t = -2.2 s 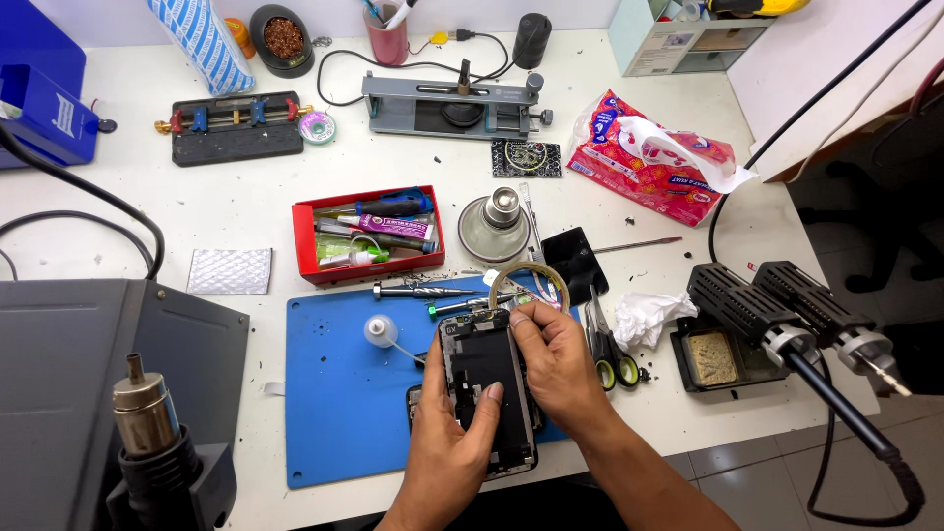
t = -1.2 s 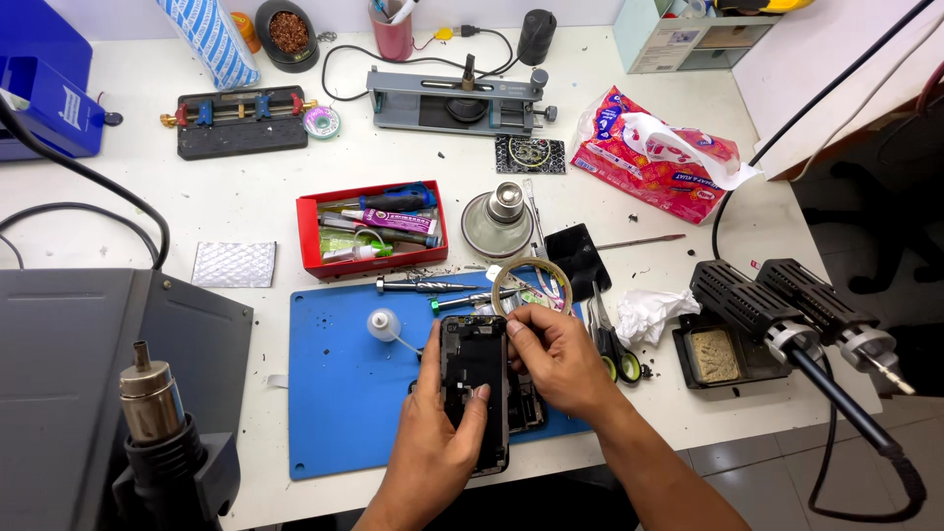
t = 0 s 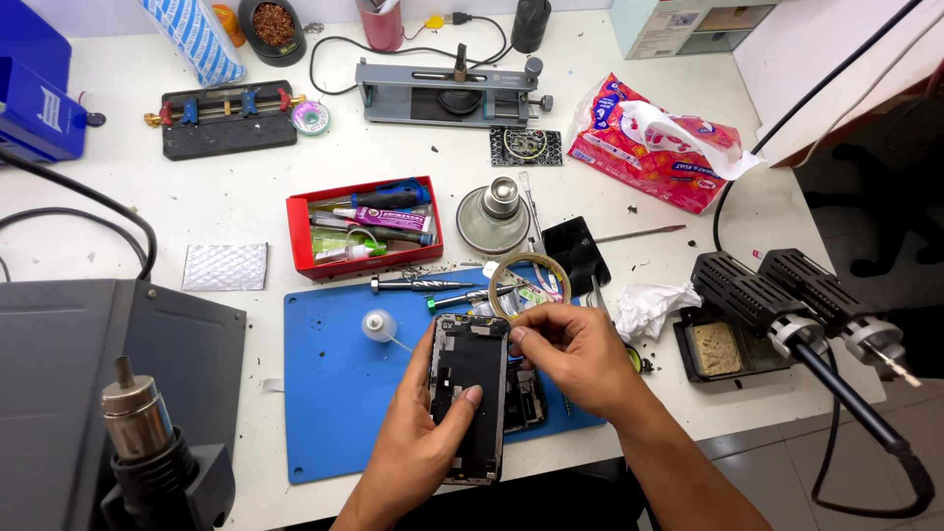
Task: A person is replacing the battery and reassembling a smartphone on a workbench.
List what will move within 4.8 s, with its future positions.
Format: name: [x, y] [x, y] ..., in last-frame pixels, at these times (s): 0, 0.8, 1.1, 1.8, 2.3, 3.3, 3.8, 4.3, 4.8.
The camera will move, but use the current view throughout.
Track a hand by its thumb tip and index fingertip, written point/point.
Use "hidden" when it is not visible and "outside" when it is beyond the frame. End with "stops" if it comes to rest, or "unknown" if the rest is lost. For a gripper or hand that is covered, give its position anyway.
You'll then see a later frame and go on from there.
black phone screen assembly: [468, 398] [478, 395] [466, 403] [457, 390] [474, 386] [461, 388] [464, 374] [474, 389] [469, 386]
black tweezers: hidden hidden [564, 379] [564, 379] [553, 347] [590, 357] [571, 335] [511, 340] hidden
left hand: [477, 387]/[451, 315] [481, 401]/[446, 317] [472, 394]/[442, 319] [462, 381]/[431, 322] [479, 376]/[454, 336] [465, 377]/[437, 337] [413, 362]/[432, 320] [404, 364]/[470, 332] [401, 362]/[457, 335]
right hand: [513, 334]/[508, 334] [521, 339]/[525, 353] [541, 332]/[545, 348] [569, 349]/[564, 351] [555, 360]/[557, 336] [576, 370]/[573, 342] [566, 339]/[557, 328] [517, 352]/[509, 329] [506, 345]/[495, 320]

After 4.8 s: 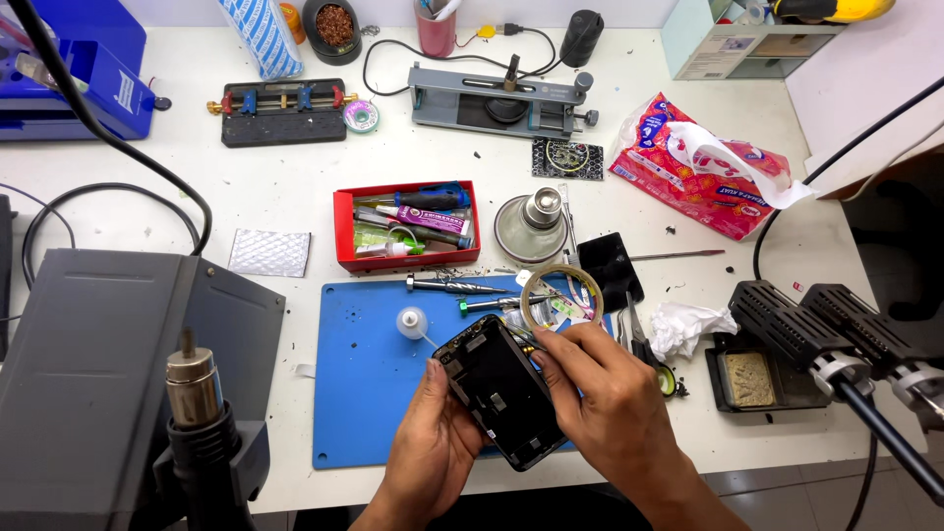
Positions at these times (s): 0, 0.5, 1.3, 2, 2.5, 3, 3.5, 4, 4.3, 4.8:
black phone screen assembly: [499, 391] [497, 389] [498, 393] [496, 404] [482, 413] [480, 419] [477, 419] [466, 410] [467, 405] [468, 403]
left hand: [434, 360]/[490, 339] [440, 368]/[491, 343] [442, 375]/[488, 361] [436, 367]/[487, 362] [500, 411]/[449, 324] [499, 409]/[454, 322] [496, 410]/[454, 317] [509, 419]/[435, 322] [509, 415]/[433, 320] [503, 411]/[432, 317]
right hand: [542, 354]/[533, 328] [532, 356]/[531, 330] [526, 356]/[525, 338] [541, 359]/[530, 348] [547, 363]/[526, 350] [543, 369]/[530, 354] [542, 376]/[537, 361] [543, 367]/[527, 355] [533, 371]/[523, 357] [530, 384]/[522, 356]

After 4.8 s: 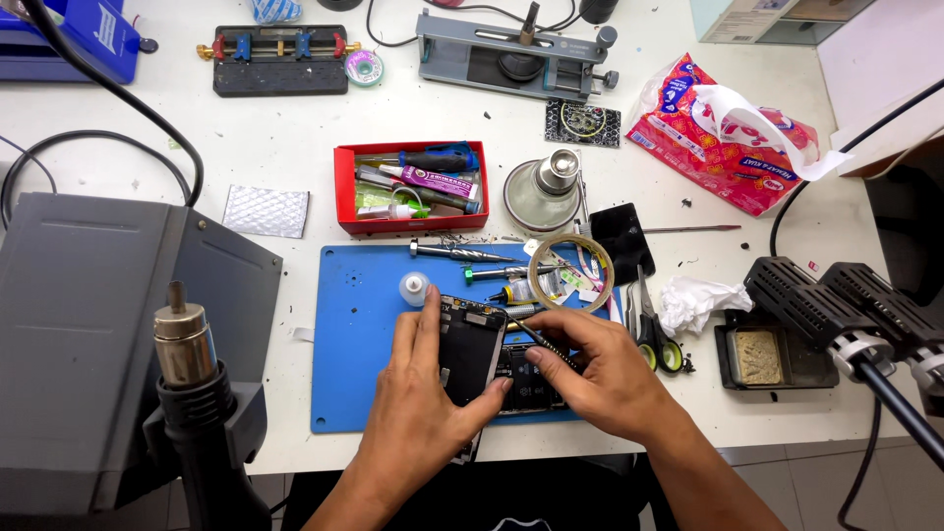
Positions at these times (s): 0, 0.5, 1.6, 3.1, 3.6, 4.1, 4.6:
black tweezers: [549, 344] [552, 340] [553, 344] [539, 318] [535, 316] [564, 318] [545, 316]
left hand: [503, 382]/[432, 283] [502, 381]/[433, 283] [501, 387]/[437, 283] [502, 382]/[441, 293] [497, 368]/[453, 295] [505, 381]/[447, 293] [488, 380]/[421, 281]
right hand: [531, 354]/[524, 327] [539, 344]/[528, 330] [534, 352]/[529, 328] [516, 326]/[512, 328] [524, 325]/[525, 338] [542, 321]/[540, 333] [511, 320]/[506, 323]

